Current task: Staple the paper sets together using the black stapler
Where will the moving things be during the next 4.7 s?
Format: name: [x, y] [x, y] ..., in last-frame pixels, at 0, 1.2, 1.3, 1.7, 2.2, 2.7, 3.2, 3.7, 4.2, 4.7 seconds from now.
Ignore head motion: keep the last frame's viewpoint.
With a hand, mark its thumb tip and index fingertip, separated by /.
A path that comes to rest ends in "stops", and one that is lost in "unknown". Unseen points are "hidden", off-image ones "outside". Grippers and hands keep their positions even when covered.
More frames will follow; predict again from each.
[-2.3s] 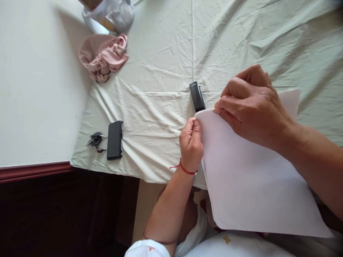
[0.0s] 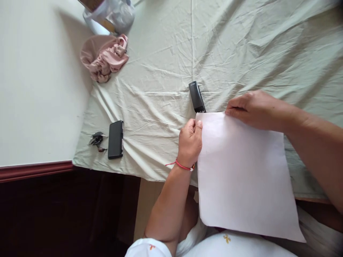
stack of white paper sheets: [244, 173] [254, 183] [254, 185] [254, 180] [257, 176] [259, 177] [262, 190] [246, 177] [245, 166] [253, 158]
black stapler: [197, 97] [202, 106] [203, 109] [202, 107] [203, 106] [204, 107] [201, 108] stops
left hand: [203, 119]/[201, 130] [197, 131]/[211, 114] [196, 134]/[211, 118] [199, 128]/[197, 110] [193, 123]/[201, 110] [195, 130]/[211, 119] [191, 117]/[189, 112] [210, 132]/[210, 130] [208, 123]/[204, 121] [209, 122]/[210, 125]
right hand: [228, 110]/[234, 117] [226, 121]/[230, 127] [224, 123]/[227, 129] [225, 118]/[232, 123] [234, 112]/[239, 118] [232, 112]/[241, 118] [226, 127]/[232, 133] [233, 116]/[235, 123] [281, 103]/[270, 103] [270, 111]/[268, 102]

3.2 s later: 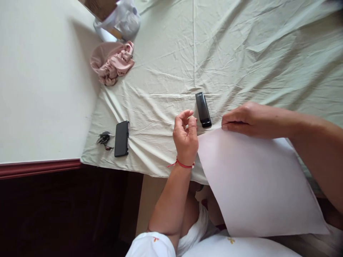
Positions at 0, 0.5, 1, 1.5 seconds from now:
stack of white paper sheets: [257, 183] [243, 171] [242, 161] [250, 154]
left hand: [193, 117]/[192, 112] [210, 130]/[210, 128] [208, 122]/[205, 120] [209, 121]/[210, 124]
right hand: [225, 126]/[231, 132] [231, 115]/[233, 122] [274, 104]/[265, 104] [265, 111]/[264, 104]

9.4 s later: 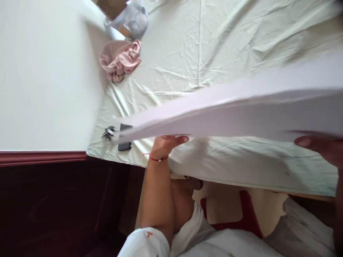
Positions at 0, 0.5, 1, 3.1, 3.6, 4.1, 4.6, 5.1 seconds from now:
stack of white paper sheets: [241, 111] [247, 114] [259, 171] hidden [276, 102] [248, 118] [249, 120] [252, 120]
left hand: [190, 138]/[184, 134] [191, 127]/[193, 120] [214, 154]/[211, 157] [203, 122]/[219, 112] [190, 109]/[201, 111] [211, 116]/[200, 126] [201, 111]/[199, 121] [207, 112]/[204, 116]

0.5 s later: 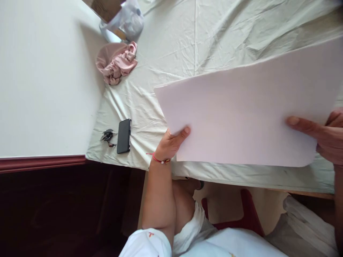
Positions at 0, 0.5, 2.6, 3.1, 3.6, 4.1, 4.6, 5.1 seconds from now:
stack of white paper sheets: [244, 114] [258, 170] hidden [273, 101] [246, 118] [247, 119] stops
left hand: [189, 128]/[190, 121] [213, 154]/[210, 158] [200, 123]/[217, 112] [187, 111]/[198, 112] [208, 117]/[198, 127] [199, 112]/[196, 122] [204, 113]/[202, 117] [204, 113]/[205, 115]

